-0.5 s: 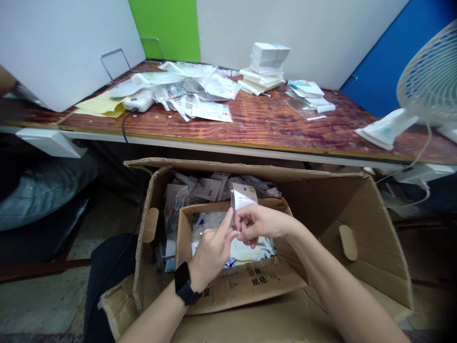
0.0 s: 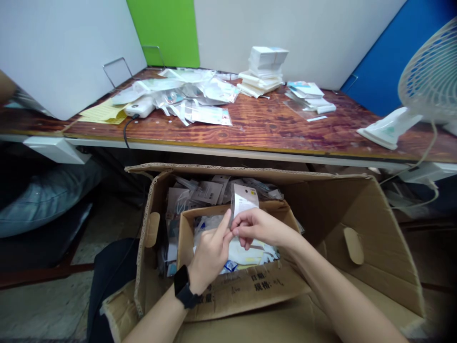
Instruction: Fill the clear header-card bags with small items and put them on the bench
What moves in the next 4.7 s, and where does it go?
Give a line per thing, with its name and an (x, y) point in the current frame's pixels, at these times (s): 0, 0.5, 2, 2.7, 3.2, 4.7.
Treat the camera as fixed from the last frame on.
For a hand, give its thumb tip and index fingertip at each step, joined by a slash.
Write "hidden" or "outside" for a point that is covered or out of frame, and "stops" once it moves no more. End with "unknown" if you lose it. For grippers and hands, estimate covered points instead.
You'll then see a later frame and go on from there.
left hand: (230, 233)/(231, 210) (231, 234)/(233, 210) (229, 232)/(230, 208) (228, 228)/(227, 206) (226, 222)/(228, 216) (222, 220)/(226, 217)
right hand: (234, 233)/(235, 235) (236, 233)/(240, 236) (234, 229)/(233, 235) (236, 224)/(236, 229) (240, 219)/(240, 225) (269, 239)/(272, 244)

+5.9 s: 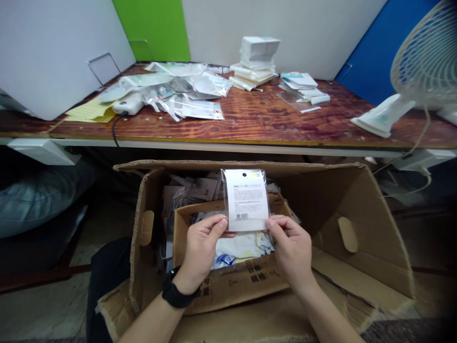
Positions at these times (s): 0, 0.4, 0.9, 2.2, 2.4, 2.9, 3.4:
clear header-card bag with white card: (246, 201) (244, 202) (241, 203) (246, 216) (244, 213) (238, 215) (242, 217)
left hand: (227, 220)/(230, 217) (227, 223)/(226, 230) (227, 216)/(234, 213) (227, 221)/(233, 221) (217, 212)/(232, 213) (244, 229)/(237, 215) (236, 223)/(241, 214)
right hand: (269, 220)/(268, 229) (269, 220)/(269, 230) (268, 222)/(268, 232) (269, 223)/(270, 233) (268, 222)/(270, 232) (246, 229)/(248, 232) (261, 226)/(250, 227)

